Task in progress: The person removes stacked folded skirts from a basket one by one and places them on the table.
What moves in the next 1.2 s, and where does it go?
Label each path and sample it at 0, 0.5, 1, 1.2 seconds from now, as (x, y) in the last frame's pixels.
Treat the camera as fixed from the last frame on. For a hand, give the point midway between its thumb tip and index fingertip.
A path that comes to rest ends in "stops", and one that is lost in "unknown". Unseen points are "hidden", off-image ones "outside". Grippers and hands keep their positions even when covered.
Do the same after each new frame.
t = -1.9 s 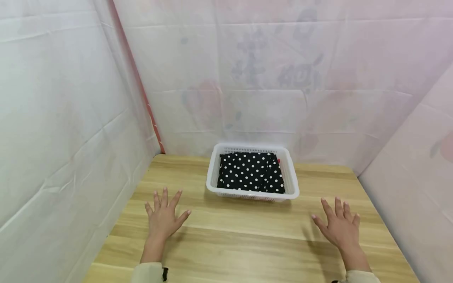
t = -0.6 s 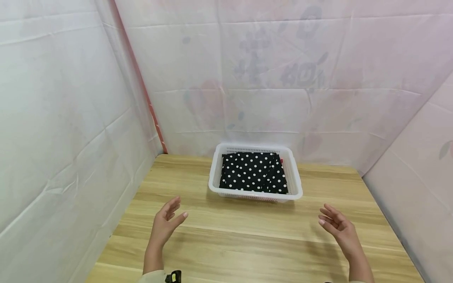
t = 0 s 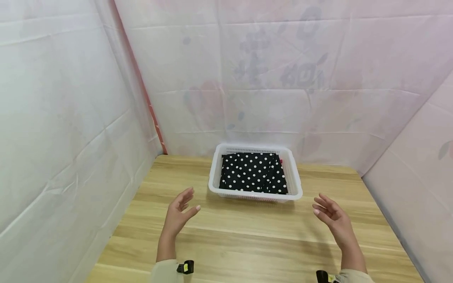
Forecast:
left hand: (199, 199) (220, 182) (230, 171) (235, 171)
right hand: (324, 205) (312, 186) (296, 175) (287, 176)

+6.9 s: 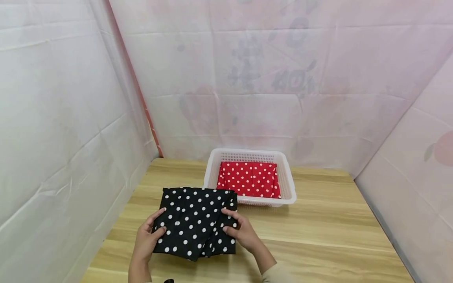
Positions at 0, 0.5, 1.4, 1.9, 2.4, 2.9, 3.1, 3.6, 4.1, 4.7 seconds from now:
black polka-dot skirt: (197, 222) (176, 228) (171, 222) stops
left hand: (167, 222) (147, 232) (142, 221) (144, 222) (141, 221) (143, 222) (149, 218) (168, 214) (190, 200) (210, 187)
right hand: (226, 221) (205, 230) (199, 228) (203, 230) (204, 227) (205, 223) (207, 225) (222, 218) (241, 204) (258, 190)

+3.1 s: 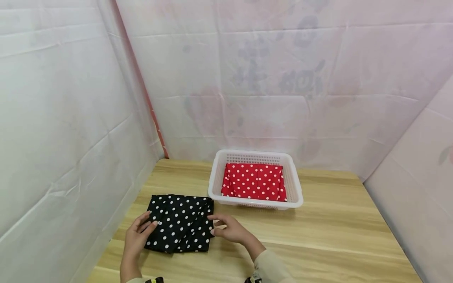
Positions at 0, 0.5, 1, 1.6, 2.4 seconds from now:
left hand: (154, 219) (173, 215) (195, 202) (215, 190) (231, 174)
right hand: (213, 228) (227, 221) (247, 207) (264, 193) (276, 180)

